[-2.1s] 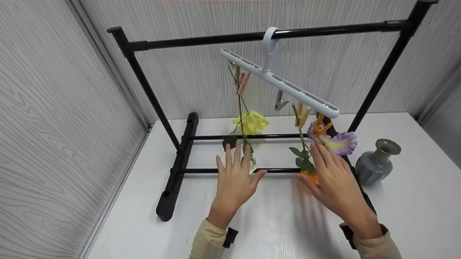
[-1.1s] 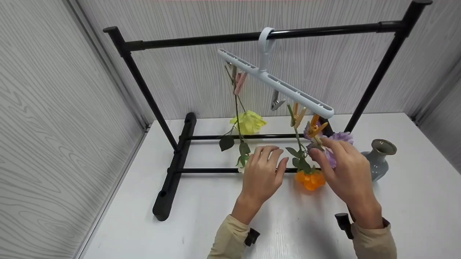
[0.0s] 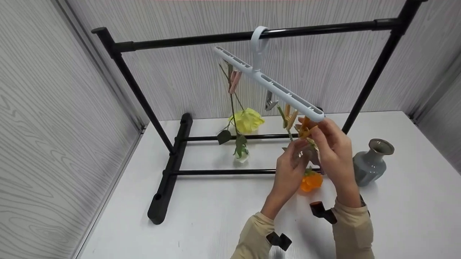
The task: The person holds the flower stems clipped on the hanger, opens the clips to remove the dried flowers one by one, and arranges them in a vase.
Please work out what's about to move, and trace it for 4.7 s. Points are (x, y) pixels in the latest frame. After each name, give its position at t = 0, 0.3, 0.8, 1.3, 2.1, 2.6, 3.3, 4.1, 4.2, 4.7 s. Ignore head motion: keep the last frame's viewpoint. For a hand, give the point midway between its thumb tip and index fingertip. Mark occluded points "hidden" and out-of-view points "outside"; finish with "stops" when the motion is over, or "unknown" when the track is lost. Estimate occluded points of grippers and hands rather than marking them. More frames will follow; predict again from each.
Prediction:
purple iris flower: (311, 153) (312, 161) (311, 172) (297, 185) (264, 181) (252, 186) (223, 155) (205, 151) (200, 151) (195, 151)
left hand: (306, 143) (307, 145) (307, 148) (302, 159) (272, 147) (268, 152) (264, 155) (249, 140) (245, 139) (243, 138)
right hand: (307, 119) (303, 121) (299, 122) (307, 118) (337, 124) (291, 138) (284, 143) (276, 147) (278, 146) (283, 147)

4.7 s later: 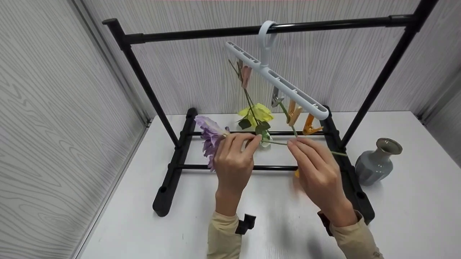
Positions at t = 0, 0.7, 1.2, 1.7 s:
purple iris flower: (211, 140) (233, 134) (264, 130) (282, 135)
left hand: (250, 133) (265, 137) (269, 137) (254, 131)
right hand: (290, 143) (298, 142) (322, 135) (342, 129)

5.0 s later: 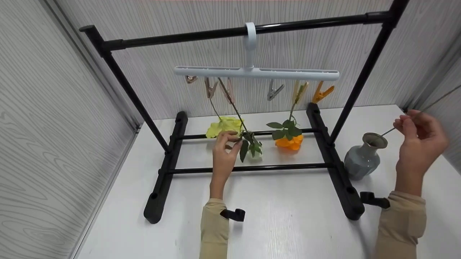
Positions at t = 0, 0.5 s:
right hand: (401, 111) (411, 114)

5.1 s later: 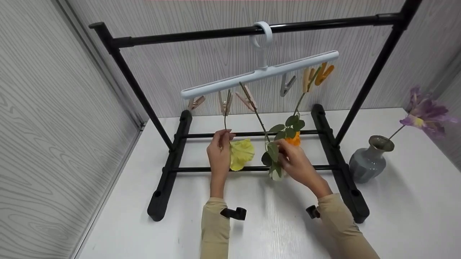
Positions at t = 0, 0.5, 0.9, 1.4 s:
yellow iris flower: (240, 153) (239, 163) (237, 171) (225, 178)
white rose with leafy stem: (272, 155) (262, 161) stops
right hand: (271, 147) (274, 138) (250, 128) (233, 107)

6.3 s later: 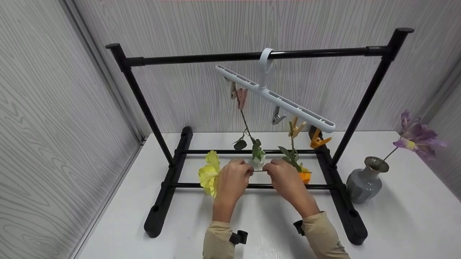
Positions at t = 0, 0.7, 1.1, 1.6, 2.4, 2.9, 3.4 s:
yellow iris flower: hidden (216, 172) (217, 170) (223, 169) (249, 146) (262, 132) (275, 127)

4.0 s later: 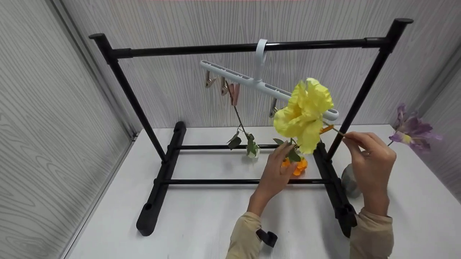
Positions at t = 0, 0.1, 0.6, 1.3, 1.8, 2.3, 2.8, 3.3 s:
yellow iris flower: hidden (314, 111) (379, 104) (385, 96) (389, 100) (386, 120) (357, 121) (357, 121)

